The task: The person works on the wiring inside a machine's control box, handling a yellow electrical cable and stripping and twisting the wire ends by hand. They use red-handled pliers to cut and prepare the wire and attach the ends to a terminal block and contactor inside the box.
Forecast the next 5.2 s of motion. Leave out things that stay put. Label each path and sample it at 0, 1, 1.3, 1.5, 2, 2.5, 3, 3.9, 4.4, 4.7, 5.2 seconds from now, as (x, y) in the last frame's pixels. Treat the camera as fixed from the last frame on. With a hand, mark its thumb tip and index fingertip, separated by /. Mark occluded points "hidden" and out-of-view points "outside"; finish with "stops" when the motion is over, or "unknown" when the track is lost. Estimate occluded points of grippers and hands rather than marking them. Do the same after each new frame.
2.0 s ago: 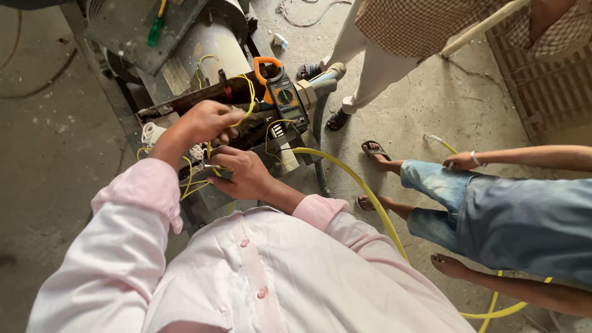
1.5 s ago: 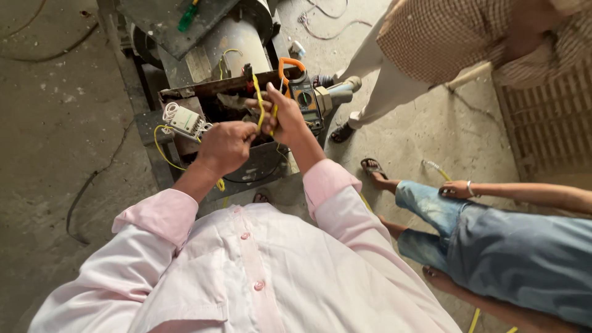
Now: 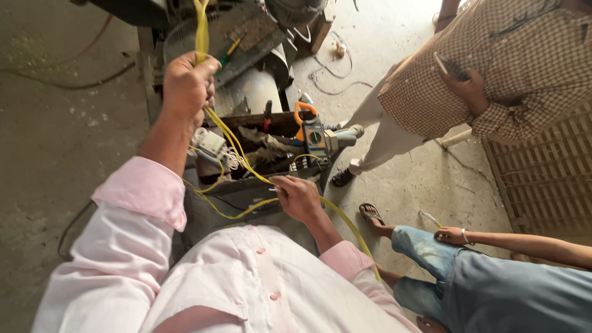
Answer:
thin yellow wire pair: (227, 134) (281, 213) (269, 221) (265, 220) (225, 219) (217, 220) (218, 220) (231, 218) (215, 229) (210, 229) (274, 213)
red-handled pliers: (267, 117) (267, 117) (267, 117) (267, 117) (267, 117) (267, 117) (267, 117) (267, 117) (268, 119) (265, 102) (303, 154)
small yellow screwdriver: (280, 191) (302, 189) (291, 206) (286, 212) (292, 185) (326, 139) (318, 143) stops
left hand: (214, 62)/(213, 68) (282, 195)/(276, 195) (268, 191)/(270, 182) (264, 193)/(267, 189) (192, 182)/(202, 186) (186, 188)/(194, 192) (191, 188)/(199, 193) (209, 187)/(220, 189) (192, 206)/(202, 206) (188, 202)/(197, 201) (266, 148)/(272, 153)
right hand: (278, 189)/(271, 180) (275, 181)/(277, 182) (266, 197)/(268, 195) (261, 205)/(261, 199) (278, 175)/(281, 176) (329, 140)/(328, 134) (329, 167)/(319, 145) (315, 144)/(318, 135) (258, 111)/(273, 109) (268, 90)/(278, 92) (309, 128)/(307, 133)

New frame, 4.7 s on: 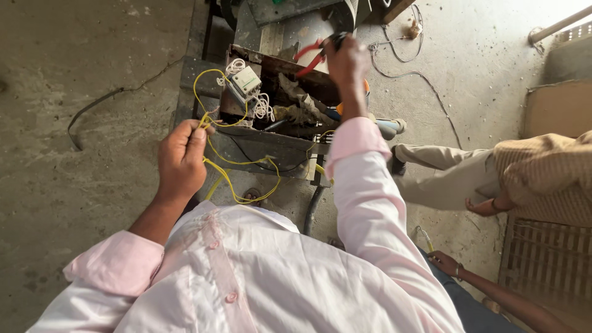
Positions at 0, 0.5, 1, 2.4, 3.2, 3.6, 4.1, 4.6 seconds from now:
thin yellow wire pair: (215, 166) (284, 176) (299, 188) (285, 206) (283, 209) (286, 209) (287, 213) (264, 201)
red-handled pliers: (320, 52) (348, 131) (351, 145) (335, 187) (347, 191) (325, 193) (327, 185) (385, 183)
left hand: (200, 129)/(210, 133) (304, 103)/(308, 112) (317, 121)/(319, 130) (318, 166)/(312, 167) (312, 169)/(307, 168) (315, 167)/(317, 167) (319, 170)/(318, 166) (286, 161)/(286, 162)
right hand: (328, 40)/(337, 47) (360, 100)/(355, 104) (318, 178)/(319, 164) (320, 212)/(317, 204) (332, 217)/(332, 183) (314, 227)/(311, 185) (312, 214)/(311, 203) (361, 195)/(371, 173)

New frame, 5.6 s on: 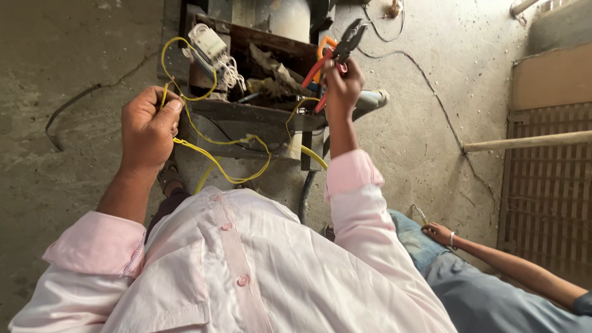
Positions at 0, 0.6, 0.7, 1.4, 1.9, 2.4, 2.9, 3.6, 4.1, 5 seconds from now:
thin yellow wire pair: (194, 148) (161, 137) (163, 138) (211, 161) (230, 177) (235, 180) (235, 187) (233, 194) stops
red-handled pliers: (334, 60) (302, 42) (300, 41) stops
left hand: (179, 102)/(180, 106) (144, 91)/(146, 97) (148, 94)/(151, 99) (223, 115)/(221, 123) (274, 126)/(269, 127) (273, 130)/(268, 132) (275, 144)/(273, 143) (281, 154)/(277, 151) (276, 146)/(268, 144) (278, 144)/(271, 143)
right hand: (328, 59)/(327, 59) (293, 35)/(308, 44) (295, 40)/(305, 46) (241, 119)/(240, 108) (286, 125)/(290, 136) (281, 146)/(283, 143) (286, 146)/(290, 140) (293, 147)/(297, 148) (308, 139)/(313, 135) (310, 143)/(314, 150)

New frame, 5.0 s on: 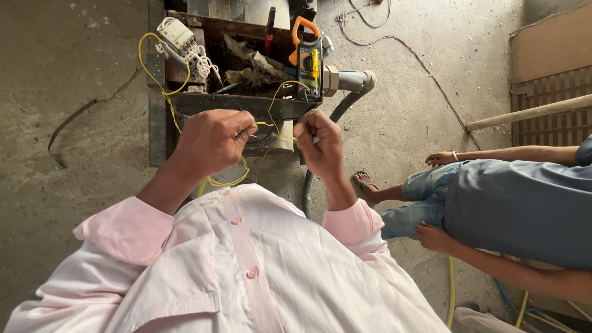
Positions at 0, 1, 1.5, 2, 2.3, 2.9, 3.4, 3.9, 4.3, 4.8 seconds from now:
thin yellow wire pair: (218, 183) (222, 188) (231, 185) (235, 186) (235, 184) (238, 182) (261, 161) (258, 132) (242, 126) (234, 125)
left hand: (257, 129)/(249, 129) (265, 139)/(256, 136) (267, 144)/(259, 142) (267, 138)/(262, 137) (265, 132)/(266, 128) (267, 134)/(270, 128) (257, 108)/(265, 96) (229, 115)/(240, 112) (223, 98)/(235, 94) (212, 108)/(219, 111)
right hand: (293, 128)/(297, 134) (287, 132)/(290, 134) (288, 136)/(284, 139) (273, 144)/(269, 139) (285, 135)/(283, 136) (291, 133)/(287, 130) (253, 145)/(251, 138) (272, 140)/(271, 149) (251, 133)/(248, 140) (244, 139)/(242, 148)

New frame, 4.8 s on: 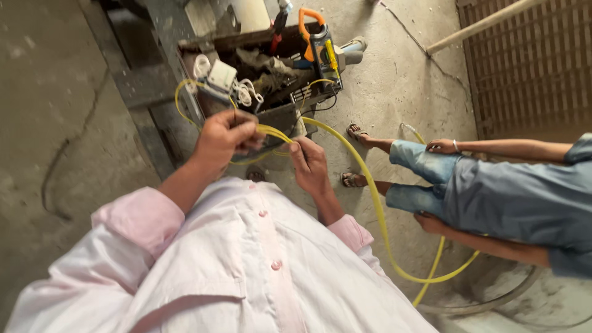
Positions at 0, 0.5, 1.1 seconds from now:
thin yellow wire pair: (275, 133) (260, 132) (260, 104)
left hand: (251, 124)/(255, 124) (249, 128)/(250, 129) (248, 105)/(247, 106)
right hand: (291, 144)/(286, 151) (272, 136)/(270, 136) (273, 102)/(272, 99)

